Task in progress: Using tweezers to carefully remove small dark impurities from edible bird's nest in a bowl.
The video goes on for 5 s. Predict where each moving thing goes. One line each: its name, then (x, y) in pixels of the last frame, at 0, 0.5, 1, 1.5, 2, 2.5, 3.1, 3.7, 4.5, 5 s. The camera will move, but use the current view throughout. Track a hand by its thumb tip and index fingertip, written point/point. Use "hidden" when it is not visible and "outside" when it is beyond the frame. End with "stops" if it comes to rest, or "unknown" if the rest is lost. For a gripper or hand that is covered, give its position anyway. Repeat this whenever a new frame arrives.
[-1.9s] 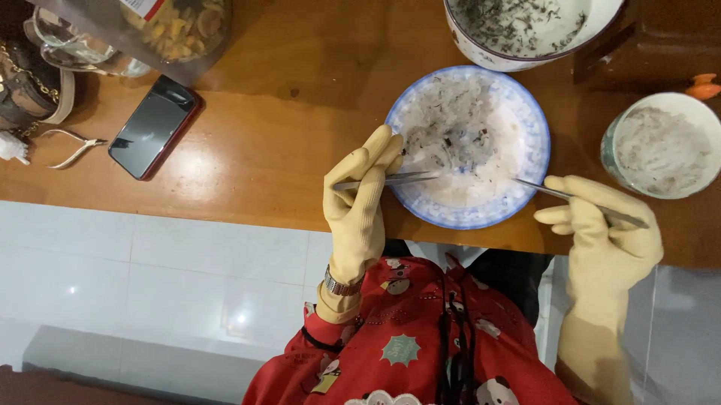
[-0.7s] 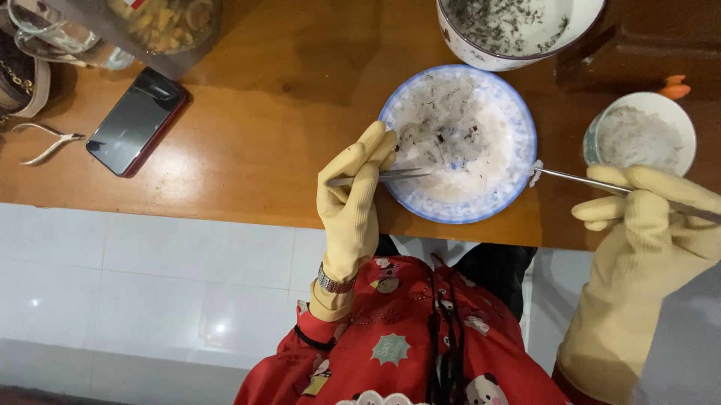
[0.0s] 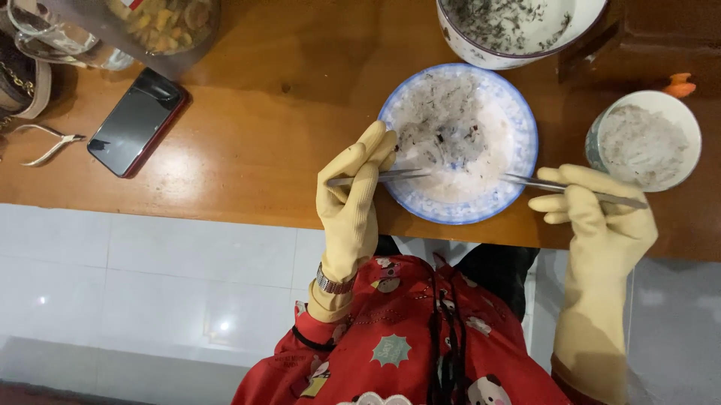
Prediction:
metal tweezers: (576, 191) (570, 197) (691, 193) outside (631, 200) (565, 185) (559, 180) (558, 182) (566, 4) (600, 129)
small white clump of bird's nest: hidden hidden (583, 161) (699, 141) hidden hidden hidden hidden hidden hidden
right hand: (575, 182)/(565, 169) (573, 188)/(560, 181) (710, 189)/(699, 175) outside (630, 188)/(617, 177) (569, 180)/(552, 167) (569, 185)/(545, 165) (567, 189)/(545, 165) (584, 8)/outside (610, 109)/(592, 99)

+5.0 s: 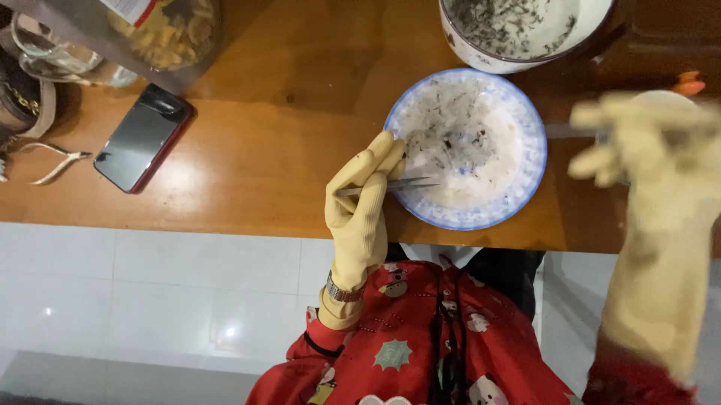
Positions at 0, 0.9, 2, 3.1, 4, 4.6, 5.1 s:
metal tweezers: (389, 186) (388, 189) (386, 189) (417, 197) (500, 193) stops
metal tweezers: (614, 132) (564, 185) (568, 186) (602, 188) (609, 197) (615, 203) (611, 206)
left hand: (376, 180)/(368, 157) (377, 182)/(369, 159) (375, 181)/(368, 157) (408, 187)/(403, 168) (502, 211)/(535, 179) (492, 209)/(536, 195) (500, 194)/(526, 182)
right hand: (625, 112)/(605, 102) (566, 177)/(552, 172) (567, 176)/(556, 169) (601, 168)/(590, 172) (616, 192)/(596, 178) (622, 203)/(597, 183) (613, 200)/(594, 186)

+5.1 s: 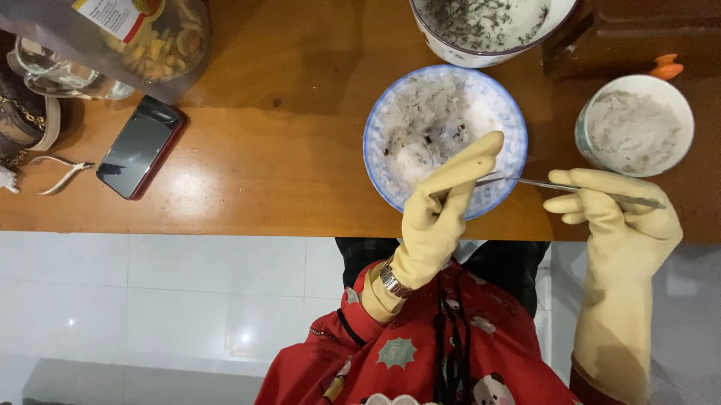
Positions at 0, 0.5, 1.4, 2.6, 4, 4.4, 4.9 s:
metal tweezers: (469, 185) hidden hidden hidden (439, 193) (426, 194) (425, 193)
metal tweezers: (586, 191) (582, 191) (568, 196) (579, 202) (578, 201) (560, 198) (560, 199)
left hand: (466, 183)/(488, 169) (459, 190)/(486, 179) (455, 191)/(480, 183) (447, 195)/(472, 184) (437, 188)/(459, 178) (426, 188)/(446, 174) (426, 187)/(444, 173)
right hand: (585, 185)/(571, 173) (586, 193)/(573, 172) (572, 194)/(555, 178) (570, 187)/(562, 183) (578, 183)/(571, 184) (559, 198)/(553, 178) (563, 190)/(555, 185)

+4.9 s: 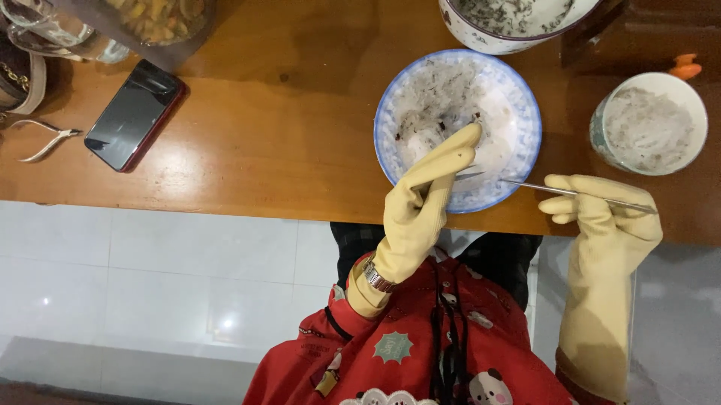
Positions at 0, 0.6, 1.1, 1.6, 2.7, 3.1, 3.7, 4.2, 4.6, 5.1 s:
metal tweezers: (448, 179) (434, 182) (373, 174) (375, 157) (373, 161) stops
metal tweezers: (578, 195) (640, 152) outside (582, 134) (510, 191) (489, 187) (536, 191) (535, 192) (532, 191) (546, 192)
left hand: (449, 173)/(471, 159) (432, 176)/(448, 162) (364, 169)/(360, 141) (361, 157)/(359, 132) (360, 161)/(359, 139) (358, 163)/(354, 140) stops
right hand: (583, 185)/(572, 180) (663, 133)/(650, 135) outside (581, 118)/(570, 110) (506, 189)/(497, 183) (487, 185)/(475, 173) (539, 190)/(523, 173) (535, 189)/(521, 176) (533, 188)/(516, 184) (546, 186)/(529, 173)

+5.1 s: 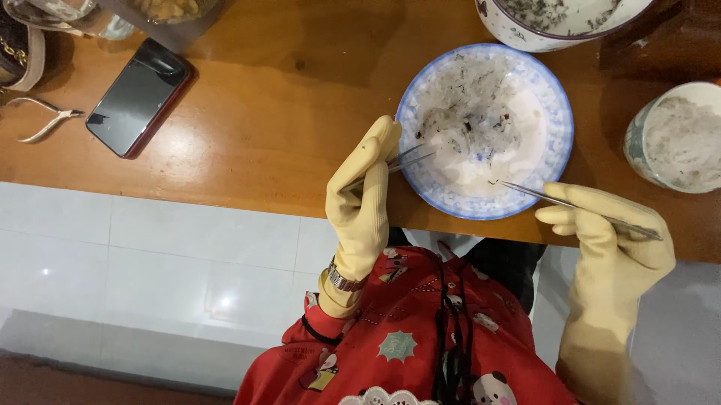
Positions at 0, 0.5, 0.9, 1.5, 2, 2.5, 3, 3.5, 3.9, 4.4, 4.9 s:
metal tweezers: (580, 209) (565, 205) (589, 215) (558, 205) (580, 206) (595, 198) (589, 208) (594, 207) (587, 207) stops
right hand: (583, 205)/(560, 186) (564, 201)/(545, 185) (592, 211)/(576, 192) (560, 197)/(540, 190) (589, 214)/(563, 182) (593, 198)/(585, 174) (595, 203)/(582, 186) (601, 202)/(586, 185) (592, 209)/(578, 185) (586, 197)/(578, 183) (586, 195)/(579, 184)

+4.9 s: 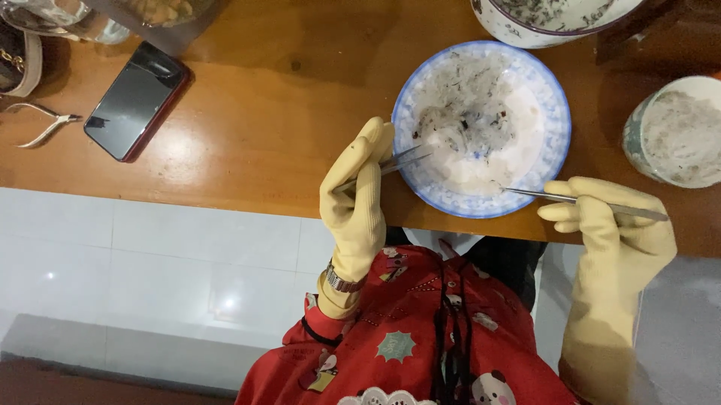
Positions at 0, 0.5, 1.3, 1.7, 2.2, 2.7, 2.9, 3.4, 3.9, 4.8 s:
metal tweezers: (384, 166) (385, 167) (449, 192) (459, 190) (459, 189) (462, 188) (464, 188) (465, 189) (457, 186) (466, 185)
metal tweezers: (584, 202) (607, 201) (606, 203) (605, 204) (614, 208) (610, 204) (606, 205) (608, 206) (609, 205) (599, 201)
left hand: (367, 166)/(365, 142) (365, 164)/(360, 134) (437, 186)/(445, 160) (447, 184)/(457, 156) (444, 183)/(453, 155) (451, 184)/(461, 154) (450, 182)/(461, 153) (448, 184)/(460, 156) (445, 183)/(453, 152) (455, 182)/(463, 152)
right hand: (584, 192)/(577, 181) (615, 204)/(594, 176) (606, 198)/(583, 181) (610, 199)/(580, 184) (614, 202)/(596, 189) (615, 200)/(593, 182) (610, 194)/(582, 180) (615, 199)/(584, 182) (610, 195)/(589, 188) (605, 194)/(573, 181)

